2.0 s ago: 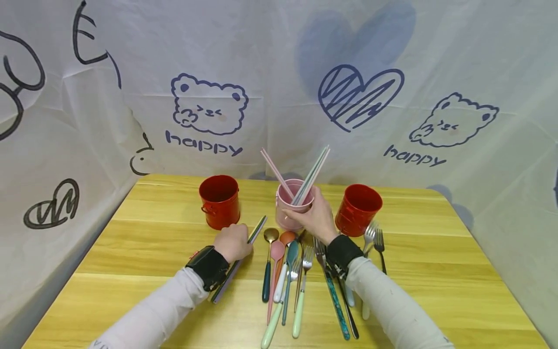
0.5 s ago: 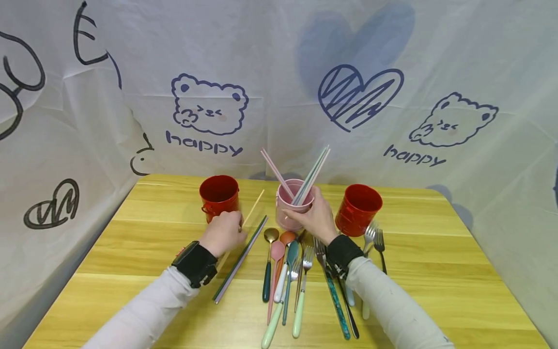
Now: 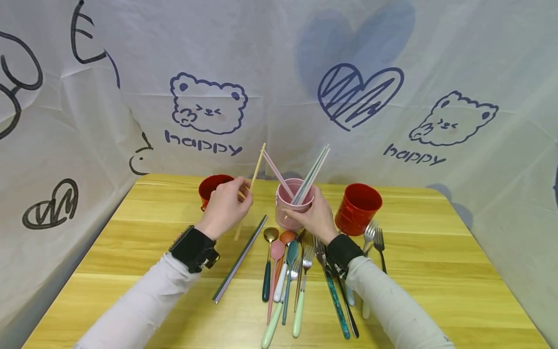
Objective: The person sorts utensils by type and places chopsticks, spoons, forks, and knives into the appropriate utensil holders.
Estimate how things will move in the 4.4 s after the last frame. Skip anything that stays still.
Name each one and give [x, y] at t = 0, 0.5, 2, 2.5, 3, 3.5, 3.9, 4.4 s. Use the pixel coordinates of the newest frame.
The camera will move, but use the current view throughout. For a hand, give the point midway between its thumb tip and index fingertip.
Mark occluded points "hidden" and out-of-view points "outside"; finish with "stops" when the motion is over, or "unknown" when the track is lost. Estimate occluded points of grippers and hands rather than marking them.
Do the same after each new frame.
yellow wooden chopstick: [250, 189] [265, 144] [275, 181] stops
purple chopstick: [242, 260] [242, 260] [242, 260] [242, 260] [241, 256] [241, 256] [238, 256] [243, 245]
left hand: [252, 191] [268, 155] [255, 218] [244, 238] [244, 246] [246, 247] [245, 245] [245, 233]

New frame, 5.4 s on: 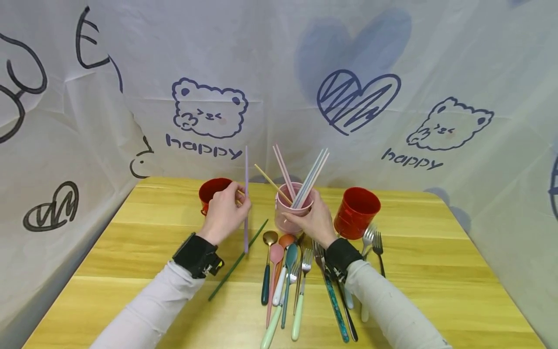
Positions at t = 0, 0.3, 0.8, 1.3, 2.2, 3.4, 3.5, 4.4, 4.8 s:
purple chopstick: [247, 200] [244, 184] [249, 156] [270, 177] [288, 175] stops
left hand: [246, 195] [245, 183] [252, 161] [265, 174] [256, 213] [245, 247] [244, 249] [246, 250] [246, 244]

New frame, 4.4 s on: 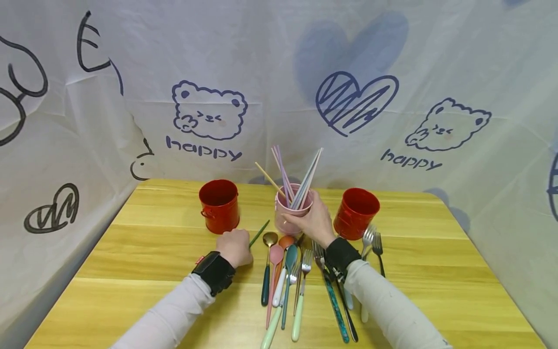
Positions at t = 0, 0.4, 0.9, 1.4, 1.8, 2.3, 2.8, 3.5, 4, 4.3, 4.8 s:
green chopstick: [240, 256] [242, 251] [243, 230] [244, 192] [246, 156] [263, 150] [277, 181] stops
left hand: [246, 251] [246, 245] [245, 223] [245, 193] [250, 163] [264, 155] [270, 186] [263, 212] [241, 204] [217, 192] [213, 191]

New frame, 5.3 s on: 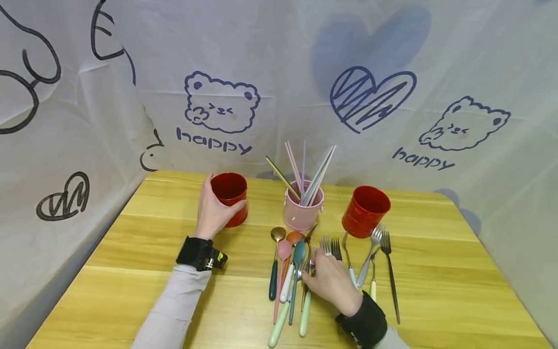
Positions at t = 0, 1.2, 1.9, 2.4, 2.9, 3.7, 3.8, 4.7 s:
fork with mint green handle: [309, 291] [306, 291] [311, 289] [314, 274] [290, 249] [260, 173] [258, 171] [223, 193]
left hand: [229, 186] [235, 197] stops
right hand: [304, 265] [305, 276] [309, 273] [307, 258] [284, 237] [258, 171] [255, 169] [255, 199]

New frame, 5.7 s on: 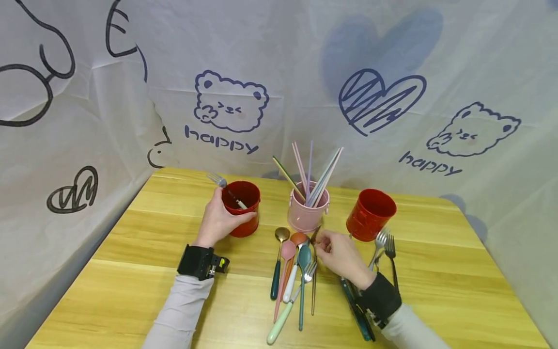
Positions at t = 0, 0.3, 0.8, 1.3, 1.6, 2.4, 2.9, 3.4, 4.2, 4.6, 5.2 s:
fork with pale blue handle: [353, 247] [353, 247] [356, 272] [357, 272] [357, 271] [347, 250] [313, 214] [282, 175] [242, 193] stops
right hand: [312, 243] [335, 247] [347, 262] [350, 261] [350, 261] [338, 242] [307, 212] [278, 178] [258, 187] [271, 201] [295, 230]

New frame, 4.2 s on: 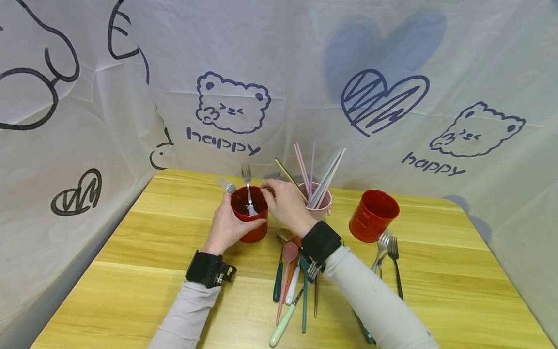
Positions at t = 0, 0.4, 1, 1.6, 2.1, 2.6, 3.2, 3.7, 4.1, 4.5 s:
black fork: [359, 295] [359, 295] [359, 295] [359, 295] [359, 295] [359, 292] [363, 293] [365, 289] [360, 275] [354, 253]
right hand: [260, 188] [273, 202] [298, 231] [335, 253] [346, 266] [344, 271] [347, 271] [348, 268] [346, 254] [342, 234]

